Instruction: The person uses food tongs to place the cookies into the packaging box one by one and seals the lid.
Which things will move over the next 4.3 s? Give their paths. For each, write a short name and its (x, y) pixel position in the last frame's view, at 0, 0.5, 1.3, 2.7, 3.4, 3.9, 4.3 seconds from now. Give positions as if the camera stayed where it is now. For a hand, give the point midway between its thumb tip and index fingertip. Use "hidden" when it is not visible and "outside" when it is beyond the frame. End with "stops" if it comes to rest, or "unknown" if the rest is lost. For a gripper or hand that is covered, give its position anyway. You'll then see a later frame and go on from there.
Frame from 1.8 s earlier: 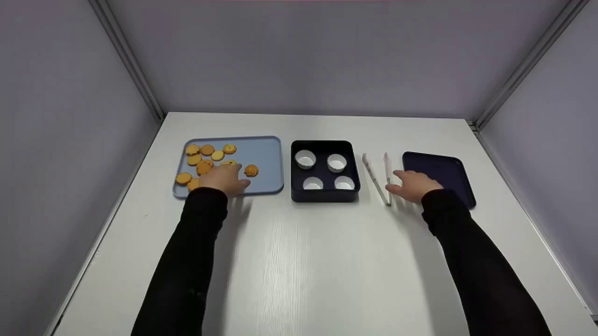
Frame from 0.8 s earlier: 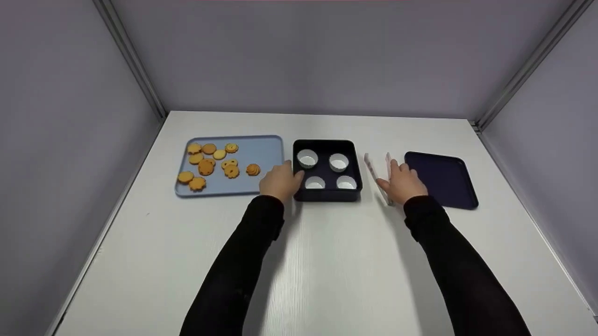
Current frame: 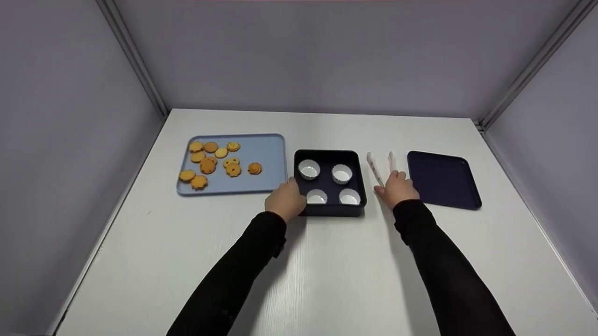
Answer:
dark square packaging box: (328, 183) (329, 203) (326, 233) (322, 243) stops
pale pink food tongs: (384, 176) (385, 175) (384, 176) (378, 166) (379, 166) (382, 165) (374, 170)
left hand: (295, 189) (291, 209) (283, 239) (248, 214) (170, 188) (176, 189) (178, 188)
right hand: (383, 184) (385, 178) (390, 181) (378, 169) (378, 169) (382, 168) (375, 172)

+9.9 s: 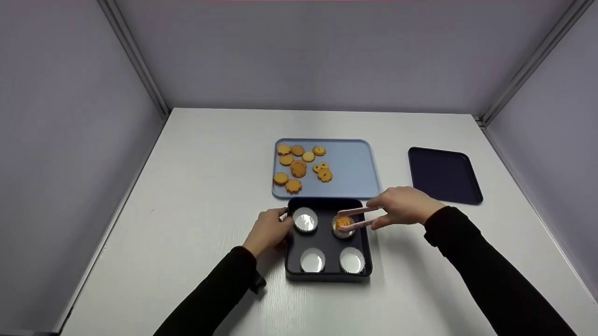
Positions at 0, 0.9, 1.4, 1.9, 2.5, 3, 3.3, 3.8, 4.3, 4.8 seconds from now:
pale pink food tongs: (363, 217) (359, 190) (352, 175) (343, 180) (341, 181) (341, 181) (344, 182) (348, 176) (342, 179) (333, 198)
round cookie with center hole: (324, 175) (324, 175) (324, 175) (324, 175) (324, 175) (325, 175) (327, 176) (328, 166) (320, 171) (309, 196)
right hand: (373, 222) (362, 195) (354, 180) (346, 188) (343, 188) (344, 189) (345, 189) (349, 183) (345, 184) (337, 202)

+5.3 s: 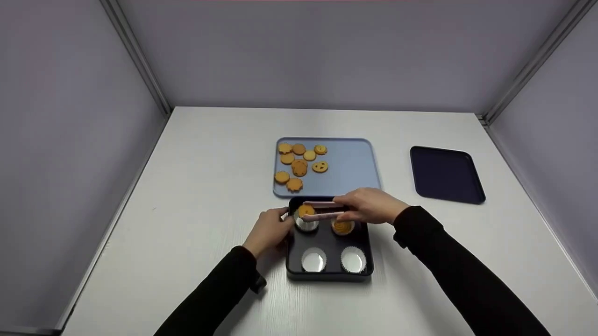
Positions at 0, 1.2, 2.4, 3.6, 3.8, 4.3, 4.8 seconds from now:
pale pink food tongs: (329, 210) (329, 214) (341, 177) (343, 176) (341, 175) stops
right hand: (340, 216) (338, 220) (345, 184) (345, 182) (343, 181) stops

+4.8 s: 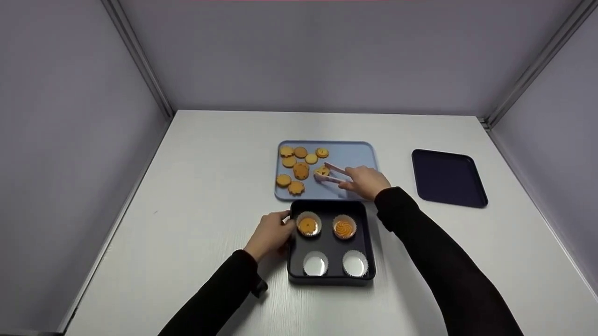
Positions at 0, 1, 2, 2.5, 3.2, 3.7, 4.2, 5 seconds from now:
pale pink food tongs: (340, 176) (358, 194) (371, 243) (374, 247) (370, 232) (357, 187) (349, 171) (325, 181)
chocolate chip cookie: (321, 173) (332, 195) (351, 252) (354, 259) (355, 267) stops
right hand: (342, 181) (363, 198) (387, 247) (388, 251) (380, 235) (362, 193) (351, 180) (327, 185)

